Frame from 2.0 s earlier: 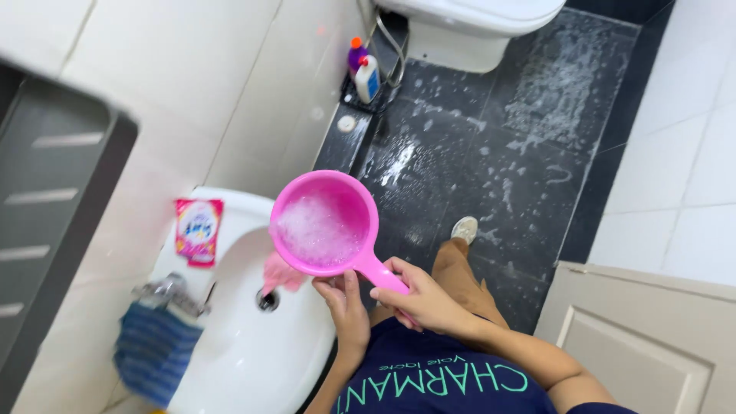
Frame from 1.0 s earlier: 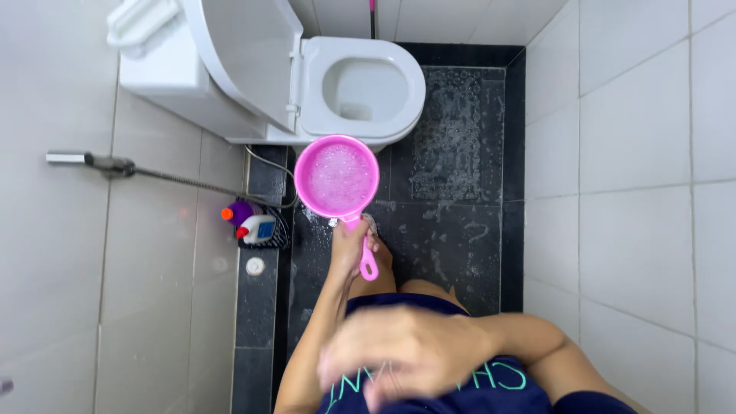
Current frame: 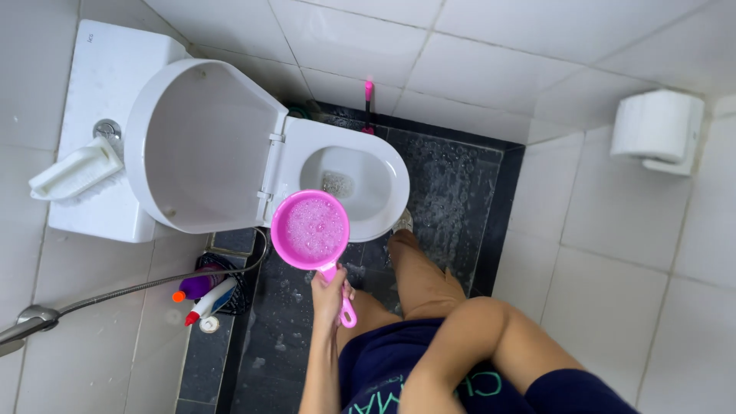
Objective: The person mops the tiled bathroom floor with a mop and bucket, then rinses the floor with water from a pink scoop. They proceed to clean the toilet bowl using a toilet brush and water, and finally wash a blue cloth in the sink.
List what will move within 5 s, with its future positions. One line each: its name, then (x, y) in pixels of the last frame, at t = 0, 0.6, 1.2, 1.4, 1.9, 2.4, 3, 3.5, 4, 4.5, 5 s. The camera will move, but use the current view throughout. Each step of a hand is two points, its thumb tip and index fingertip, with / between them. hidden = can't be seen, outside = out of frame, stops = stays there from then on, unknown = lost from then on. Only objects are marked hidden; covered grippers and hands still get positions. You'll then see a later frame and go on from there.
pink plastic water scoop: (311, 235) (349, 196) (343, 185) (336, 186) (328, 202) (323, 229) (315, 228) (323, 210) (314, 221) (310, 240) (316, 233)
pink long-handled toilet brush: (369, 109) (369, 109) (369, 109) (363, 101) (397, 118) (439, 159) (365, 195) (343, 148) (357, 203) (342, 188) (347, 179)
left hand: (345, 271)/(343, 269) (380, 226)/(375, 228) (364, 203)/(356, 210) (357, 203)/(353, 211) (347, 218)/(349, 227) (341, 252)/(341, 255) (342, 246)/(332, 253) (351, 230)/(342, 237) (340, 238)/(333, 247) (336, 259)/(334, 267) (346, 257)/(340, 265)
right hand: outside (370, 177)/(368, 163) (356, 107)/(348, 99) (373, 99)/(358, 93) (425, 117)/(426, 108) (491, 208)/(493, 196) (404, 197)/(393, 187) (394, 157)/(373, 145) (371, 206)/(365, 209) (367, 193)/(370, 200) (371, 194)/(363, 201)

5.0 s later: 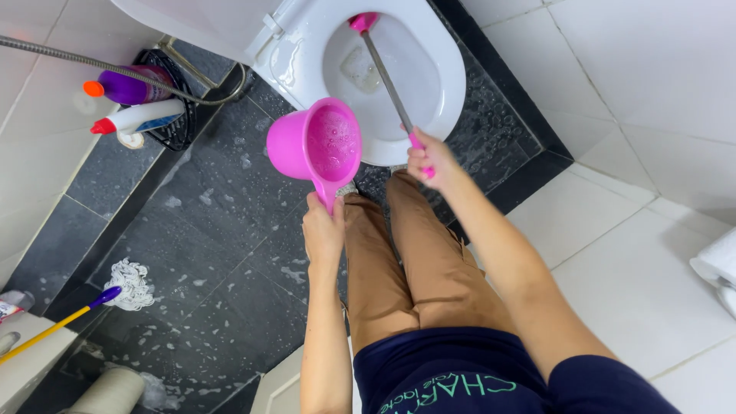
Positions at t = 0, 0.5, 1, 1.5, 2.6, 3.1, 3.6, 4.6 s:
pink plastic water scoop: (317, 145) (322, 130) (347, 120) (337, 154) (309, 169) (331, 156) (311, 129) outside
pink long-handled toilet brush: (390, 90) (411, 101) (460, 102) (400, 124) (375, 105) (387, 81) (405, 74) (445, 119)
left hand: (339, 199)/(325, 202) (347, 182)/(330, 183) (367, 178)/(353, 178) (360, 202)/(353, 206) (336, 210)/(321, 212) (359, 204)/(346, 204) (347, 183)/(335, 183) (406, 96)/(395, 79)
right hand: (411, 134)/(394, 134) (452, 115)/(446, 109) (500, 132)/(496, 123) (456, 147)/(448, 135) (410, 131)/(409, 134) (401, 115)/(396, 125) (419, 113)/(404, 115) (461, 146)/(445, 146)

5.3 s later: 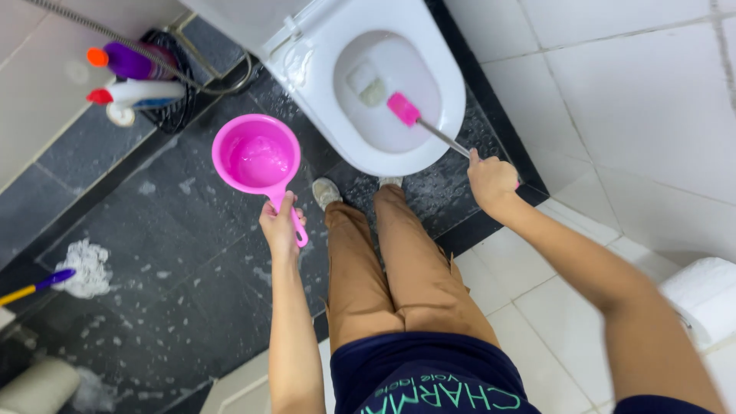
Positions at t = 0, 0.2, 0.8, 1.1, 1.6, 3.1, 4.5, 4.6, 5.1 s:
pink plastic water scoop: (258, 159) (243, 198) (286, 173) (290, 164) (291, 175) (299, 179) (319, 180) (321, 179) (324, 208)
pink long-handled toilet brush: (443, 137) (398, 148) (390, 122) (418, 144) (382, 128) (488, 132) (537, 80) (538, 65) (469, 17)
left hand: (288, 192)/(288, 196) (278, 222)/(277, 228) (309, 208)/(306, 214) (311, 202)/(308, 209) (314, 210)/(310, 215) (318, 221)/(313, 226) (335, 219)/(329, 224) (337, 219)/(330, 224) (337, 246)/(329, 250)
right hand: (476, 174)/(473, 147) (438, 173)/(434, 158) (435, 148)/(434, 138) (464, 165)/(459, 156) (421, 162)/(419, 150) (552, 152)/(544, 156) (589, 161)/(572, 138) (576, 137)/(562, 119) (476, 32)/(476, 38)

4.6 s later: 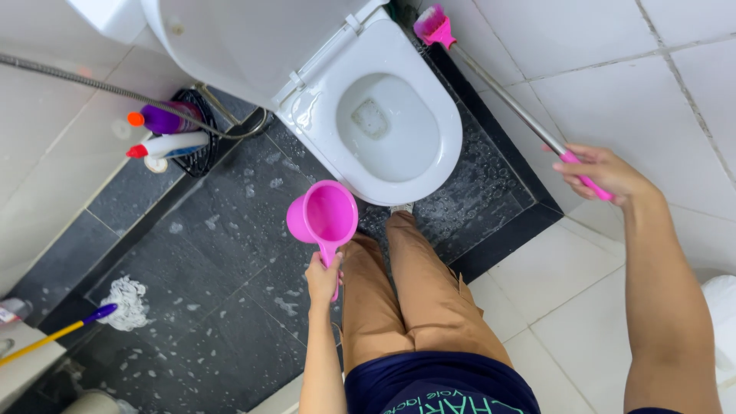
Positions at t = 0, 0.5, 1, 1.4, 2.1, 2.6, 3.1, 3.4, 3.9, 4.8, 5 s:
pink plastic water scoop: (323, 216) (330, 242) (336, 250) (351, 249) (350, 244) (338, 224) (348, 225) (357, 190) (432, 138) (169, 139) (117, 130)
pink long-handled toilet brush: (512, 105) (452, 62) (419, 13) (416, 10) outside stops
left hand: (339, 253)/(334, 257) (342, 278)/(335, 282) (349, 287)/(341, 290) (364, 284)/(357, 289) (366, 277)/(360, 283) (357, 257)/(358, 263) (351, 279)/(369, 278) (321, 324)/(322, 323) (266, 380)/(267, 380) (182, 175)/(177, 164) (128, 169)/(122, 164)
right hand: (554, 168)/(542, 151) (458, 76)/(459, 81) (421, 17)/(421, 17) (410, 13)/(408, 17) (415, 8)/(442, 7) (398, 195)/(403, 188) (351, 262)/(344, 262) (372, 233)/(374, 217) (428, 193)/(450, 181) (234, 149)/(234, 135) outside

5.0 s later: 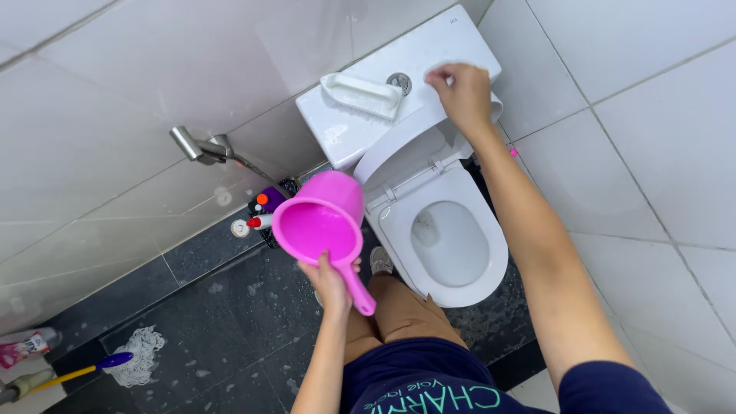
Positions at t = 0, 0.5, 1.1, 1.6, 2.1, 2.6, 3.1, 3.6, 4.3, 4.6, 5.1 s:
pink plastic water scoop: (322, 223) (294, 234) (297, 232) (298, 232) (269, 277) (185, 380) outside outside outside outside outside
white hand scrub brush: (362, 97) (362, 97) (362, 97) (362, 97) (340, 94) (158, 348) outside outside outside outside outside
left hand: (324, 250)/(313, 244) (299, 257)/(292, 257) (295, 257)/(288, 255) (295, 258)/(290, 259) (273, 296)/(289, 291) (193, 398)/(204, 385) outside outside outside outside outside
right hand: (425, 85)/(427, 84) (401, 80)/(397, 81) (403, 90)/(400, 39) (398, 80)/(404, 61) (342, 113)/(347, 100) (149, 348)/(145, 349) outside outside outside outside outside

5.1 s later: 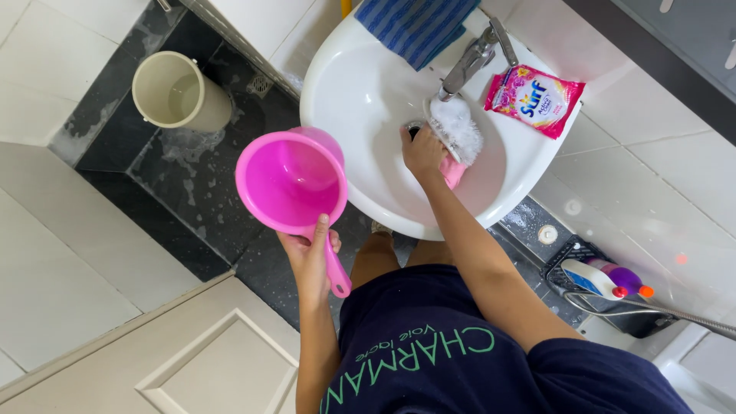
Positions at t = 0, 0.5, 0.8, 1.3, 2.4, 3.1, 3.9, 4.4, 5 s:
pink plastic water scoop: (293, 184) (276, 188) (274, 188) (272, 190) (388, 151) (432, 132) (434, 130) (455, 134) (423, 131)
white hand scrub brush: (454, 128) (446, 126) (442, 125) (415, 111) hidden (380, 124) (382, 123) (382, 122) (365, 84)
left hand: (325, 217)/(296, 206) (308, 219)/(278, 211) (307, 218)/(278, 210) (305, 219)/(276, 213) (384, 194)/(363, 187) (449, 164)/(436, 157) (412, 105)/(405, 118) (391, 151)/(399, 136) (349, 103)/(351, 88)
right hand: (401, 132)/(426, 128) (393, 129)/(424, 113) (391, 131)/(420, 112) (378, 131)/(398, 105) (433, 107)/(414, 109) (458, 142)/(477, 115) (453, 155)/(437, 161) (467, 160)/(464, 170) (430, 168)/(431, 177)

